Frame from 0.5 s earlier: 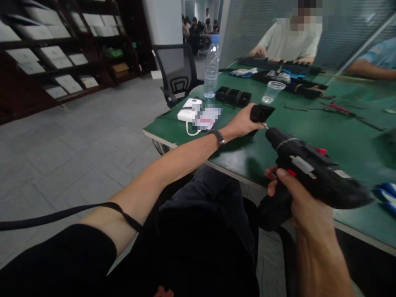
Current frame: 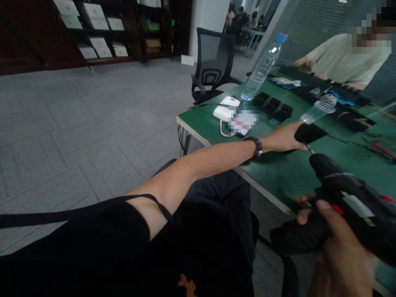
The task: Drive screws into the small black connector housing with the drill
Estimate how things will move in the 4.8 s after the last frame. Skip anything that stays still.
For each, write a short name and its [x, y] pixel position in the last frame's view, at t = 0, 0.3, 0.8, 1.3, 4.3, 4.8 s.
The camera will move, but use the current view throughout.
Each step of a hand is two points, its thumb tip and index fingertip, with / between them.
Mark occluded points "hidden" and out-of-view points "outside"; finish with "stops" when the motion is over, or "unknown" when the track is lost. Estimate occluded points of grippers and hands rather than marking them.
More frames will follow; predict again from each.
black cordless drill: [353, 206] [358, 208] [355, 204] [354, 198] hidden hidden
small black connector housing: [309, 133] [307, 133] [306, 133] [306, 132] [301, 134] [304, 132]
left hand: [307, 148]/[310, 137] [308, 148]/[307, 136] [311, 148]/[305, 135] [317, 146]/[306, 135] [313, 147]/[303, 136] [313, 147]/[303, 135]
right hand: [318, 200]/[317, 202] [318, 201]/[308, 206] [322, 198]/[307, 200] [320, 196]/[310, 204] unknown

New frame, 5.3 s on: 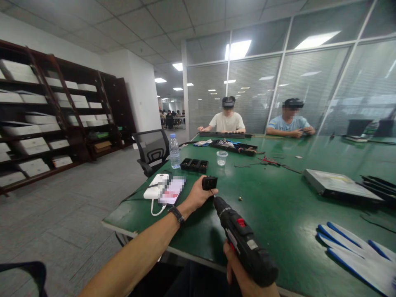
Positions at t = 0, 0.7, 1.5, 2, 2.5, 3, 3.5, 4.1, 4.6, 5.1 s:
right hand: [223, 245]/[232, 277] [226, 246]/[229, 269] [227, 246]/[231, 272] unknown

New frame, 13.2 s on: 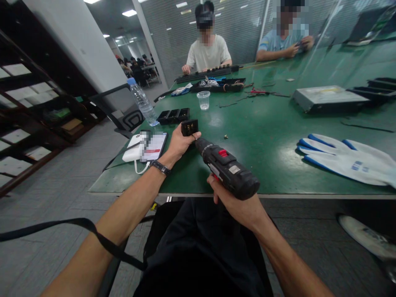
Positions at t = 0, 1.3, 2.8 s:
right hand: [210, 177]/[210, 176] [209, 177]/[210, 181] [210, 177]/[214, 189]

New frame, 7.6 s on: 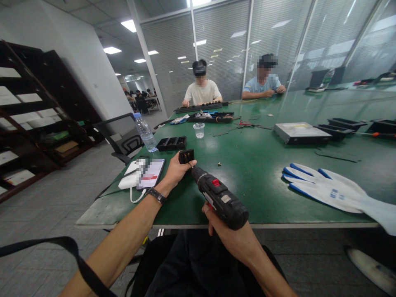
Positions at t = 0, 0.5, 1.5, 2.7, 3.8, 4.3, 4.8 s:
right hand: [204, 207]/[204, 202] [204, 208]/[207, 217] [206, 206]/[206, 213] [205, 207]/[208, 214] [205, 207]/[206, 208] [205, 207]/[209, 216] [205, 207]/[212, 222]

